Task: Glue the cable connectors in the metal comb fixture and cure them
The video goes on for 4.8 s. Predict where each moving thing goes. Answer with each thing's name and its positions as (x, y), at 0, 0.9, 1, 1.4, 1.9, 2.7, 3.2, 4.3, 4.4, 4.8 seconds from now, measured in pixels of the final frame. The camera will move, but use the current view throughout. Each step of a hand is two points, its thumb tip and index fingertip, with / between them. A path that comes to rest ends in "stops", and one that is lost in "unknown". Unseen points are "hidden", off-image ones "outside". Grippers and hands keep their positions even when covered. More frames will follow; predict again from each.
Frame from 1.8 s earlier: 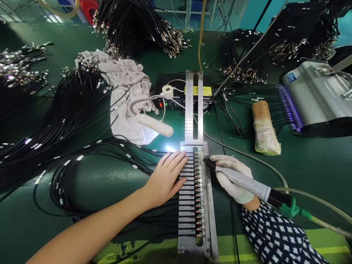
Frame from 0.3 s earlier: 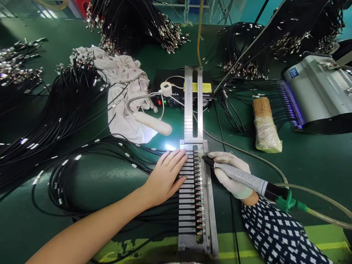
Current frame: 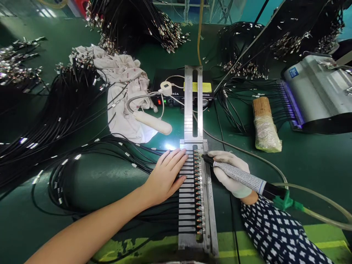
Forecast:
glue dispenser syringe with green cap: (247, 180) (250, 186) (250, 187) (251, 187) (250, 186) (252, 197) (251, 194) (253, 193) (253, 193) (255, 197)
right hand: (214, 166)/(214, 162) (214, 171)/(215, 168) (214, 172)/(215, 168) (215, 172)/(215, 170) (214, 171)/(215, 169) (215, 180)/(216, 176) (214, 177)/(215, 173) (216, 176)/(216, 174) (216, 176)/(216, 174) (217, 179)/(218, 176)

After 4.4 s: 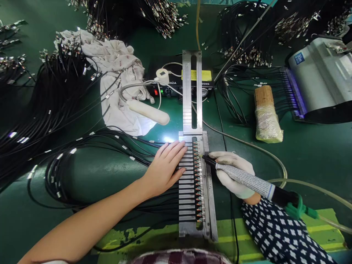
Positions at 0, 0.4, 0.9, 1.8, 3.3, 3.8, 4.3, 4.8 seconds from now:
glue dispenser syringe with green cap: (254, 183) (256, 187) (255, 191) (255, 190) (254, 189) (262, 181) (258, 160) (251, 160)
left hand: (184, 167)/(189, 148) (183, 167)/(190, 148) (183, 167)/(189, 148) (183, 167)/(189, 148) (183, 167)/(190, 148) (176, 161)/(181, 158) (177, 159)/(178, 160) (176, 160)/(177, 161)
right hand: (216, 167)/(216, 165) (217, 170)/(218, 166) (215, 173)/(215, 170) (216, 173)/(216, 169) (215, 173)/(216, 169) (222, 169)/(224, 163) (246, 153)/(239, 151) (241, 152)/(232, 151)

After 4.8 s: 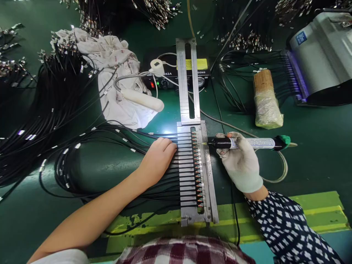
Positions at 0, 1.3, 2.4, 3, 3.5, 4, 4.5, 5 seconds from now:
glue dispenser syringe with green cap: (249, 143) (268, 170) (256, 190) (250, 186) (251, 187) (251, 186) (249, 184) (252, 182)
left hand: (175, 149)/(177, 151) (172, 162)/(177, 160) (184, 182)/(193, 183) (180, 184)/(190, 186) (178, 186)/(192, 188) (179, 186)/(192, 187) (179, 185)/(190, 185) (180, 175)/(185, 173)
right hand: (238, 137)/(229, 136) (225, 162)/(239, 145) (209, 181)/(222, 167) (206, 180)/(216, 166) (206, 183)/(216, 167) (206, 184)/(216, 168) (205, 179)/(215, 165) (208, 173)/(218, 160)

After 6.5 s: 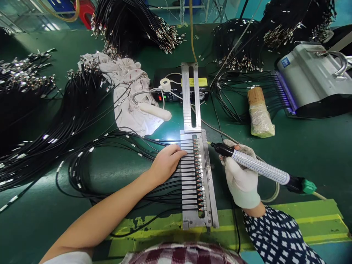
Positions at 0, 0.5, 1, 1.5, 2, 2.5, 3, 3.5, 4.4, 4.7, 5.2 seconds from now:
glue dispenser syringe with green cap: (260, 167) (258, 167) (257, 166) (326, 158) outside outside outside (314, 144) (263, 134) stops
plastic-wrapped cardboard sleeve: (260, 112) (260, 112) (260, 112) (260, 112) (265, 114) (247, 143) (233, 164) (241, 170) (289, 186) stops
left hand: (181, 155)/(187, 154) (181, 154)/(187, 153) (178, 156)/(187, 154) (178, 157)/(187, 154) (280, 148)/(277, 127) (217, 165)/(245, 168) (201, 192)/(227, 194) (227, 230)/(245, 206) (169, 159)/(171, 158) (169, 160)/(169, 158) (173, 155)/(174, 154)
right hand: (225, 157)/(237, 150) (223, 157)/(234, 150) (222, 157)/(234, 149) (294, 143)/(297, 134) outside outside outside/(321, 148) unknown

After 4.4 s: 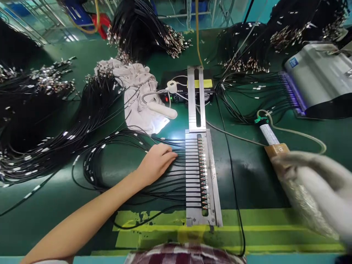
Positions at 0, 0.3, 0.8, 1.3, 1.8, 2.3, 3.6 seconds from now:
black cable with metal connector: hidden hidden hidden hidden (178, 164) (192, 190) (189, 197)
left hand: (174, 157)/(176, 156) (174, 158)/(174, 157) (178, 153)/(179, 153) (178, 150)/(179, 152) (167, 165)/(171, 163) (181, 188)/(192, 190) (173, 193)/(189, 202)
right hand: (292, 167)/(282, 159) (230, 161)/(226, 162) (229, 158)/(225, 159) (229, 159)/(225, 160) (204, 162)/(203, 166) (202, 190)/(198, 189) (196, 196)/(192, 194)

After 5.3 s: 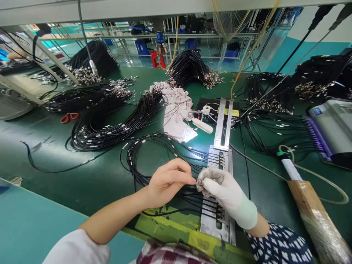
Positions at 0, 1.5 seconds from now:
black cable with metal connector: (197, 183) (183, 137)
left hand: (187, 178)/(197, 184) (182, 140)/(181, 139)

